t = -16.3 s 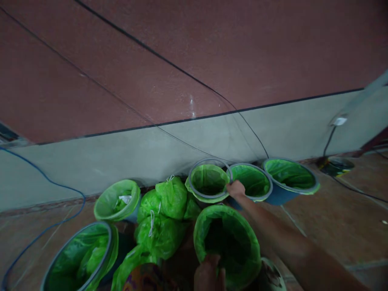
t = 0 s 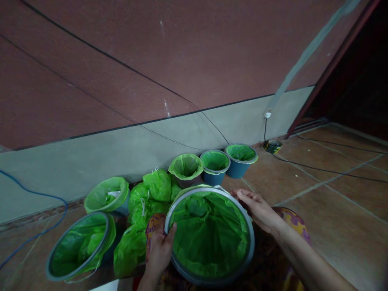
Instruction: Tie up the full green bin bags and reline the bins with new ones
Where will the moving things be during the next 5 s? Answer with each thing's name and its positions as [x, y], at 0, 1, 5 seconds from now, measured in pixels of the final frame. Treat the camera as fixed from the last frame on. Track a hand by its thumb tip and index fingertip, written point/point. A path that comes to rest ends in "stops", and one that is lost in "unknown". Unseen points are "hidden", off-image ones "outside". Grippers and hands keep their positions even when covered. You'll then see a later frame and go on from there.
large blue bin with green liner: [209, 234] [220, 252] [252, 183]
grey bin rim ring: [209, 235] [222, 259] [253, 177]
left hand: [177, 223]/[177, 221] [201, 219]/[201, 209] [159, 218]/[159, 218]
right hand: [235, 191]/[231, 197] [206, 211]/[201, 204] [213, 189]/[214, 191]

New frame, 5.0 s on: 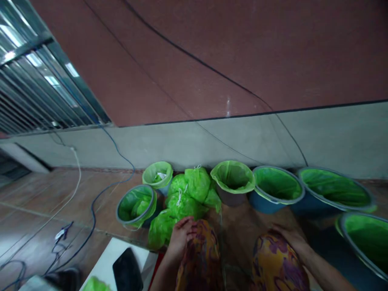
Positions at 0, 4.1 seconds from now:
green bin bag with paper scraps: [158, 175] [229, 225]
left hand: [194, 221]/[192, 219] [205, 201]/[201, 199]
right hand: [267, 221]/[266, 222] [260, 208]/[260, 209]

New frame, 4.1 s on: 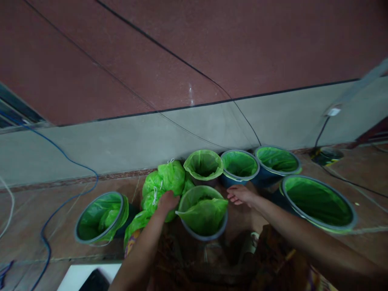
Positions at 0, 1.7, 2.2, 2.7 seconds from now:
green bin bag with paper scraps: [203, 213] [205, 210] [201, 205] [198, 211]
right hand: [226, 191]/[226, 192] [214, 188]/[213, 191] [224, 184]/[221, 185] [215, 200]/[216, 201]

